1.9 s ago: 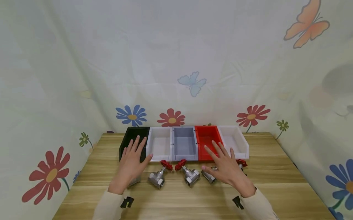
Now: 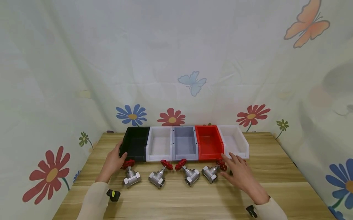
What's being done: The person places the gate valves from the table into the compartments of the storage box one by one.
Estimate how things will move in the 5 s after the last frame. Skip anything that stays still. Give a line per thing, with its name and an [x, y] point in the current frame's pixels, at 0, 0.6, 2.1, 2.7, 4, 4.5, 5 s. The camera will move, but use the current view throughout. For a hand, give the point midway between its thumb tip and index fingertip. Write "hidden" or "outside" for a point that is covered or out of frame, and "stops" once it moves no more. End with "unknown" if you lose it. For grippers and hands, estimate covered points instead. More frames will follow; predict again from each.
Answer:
black gate valve with red handwheel: [242, 166] [242, 166] [237, 168] [238, 167] [242, 150] [241, 143] [239, 138]
right hand: [217, 162] [221, 166] [229, 171] [230, 169] [234, 153] [233, 147] [232, 142]

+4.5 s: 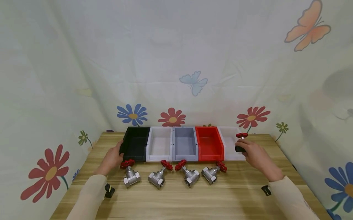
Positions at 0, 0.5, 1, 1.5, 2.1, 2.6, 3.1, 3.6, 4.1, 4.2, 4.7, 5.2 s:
black gate valve with red handwheel: [242, 144] [239, 139] [234, 140] [230, 141] [230, 143] stops
right hand: [233, 148] [232, 143] [227, 144] [224, 145] [223, 145] [223, 146] [223, 146] [223, 144] [225, 141] [225, 141] [224, 141] [220, 149]

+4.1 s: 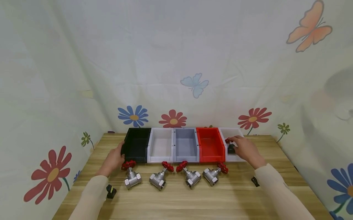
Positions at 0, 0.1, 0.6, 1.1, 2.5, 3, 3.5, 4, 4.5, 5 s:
right hand: [226, 142] [226, 142] [225, 142] [221, 150] [205, 169] [203, 173] [202, 174] [202, 173] [203, 174] [205, 175]

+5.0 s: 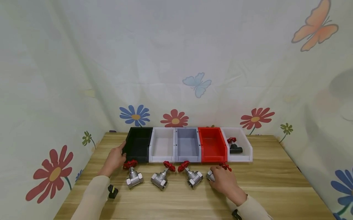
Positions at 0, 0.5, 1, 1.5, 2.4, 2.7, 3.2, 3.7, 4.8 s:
silver gate valve with red handwheel: [217, 172] [219, 172] [221, 168] [222, 163] [221, 155] [219, 151] [217, 146] [215, 141] [211, 143]
right hand: [207, 175] [208, 174] [210, 171] [212, 166] [211, 158] [210, 155] [209, 150] [208, 144] [204, 145]

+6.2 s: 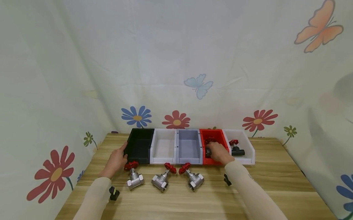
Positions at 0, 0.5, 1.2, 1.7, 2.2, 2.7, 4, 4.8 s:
right hand: [203, 149] [204, 150] [205, 150] [205, 149] [207, 149] [206, 153] [190, 175] [189, 180]

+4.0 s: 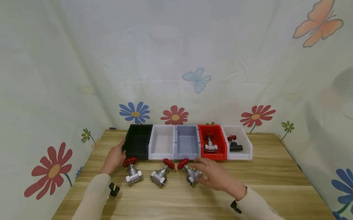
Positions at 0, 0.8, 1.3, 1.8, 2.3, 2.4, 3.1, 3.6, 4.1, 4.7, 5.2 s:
silver gate valve with red handwheel: [191, 173] [191, 173] [190, 173] [190, 172] [190, 173] [190, 172] [190, 173] [190, 174] [191, 168] [193, 162] [193, 157]
right hand: [189, 171] [187, 176] [185, 179] [185, 179] [185, 180] [185, 179] [185, 180] [186, 181] [187, 176] [189, 170] [188, 165]

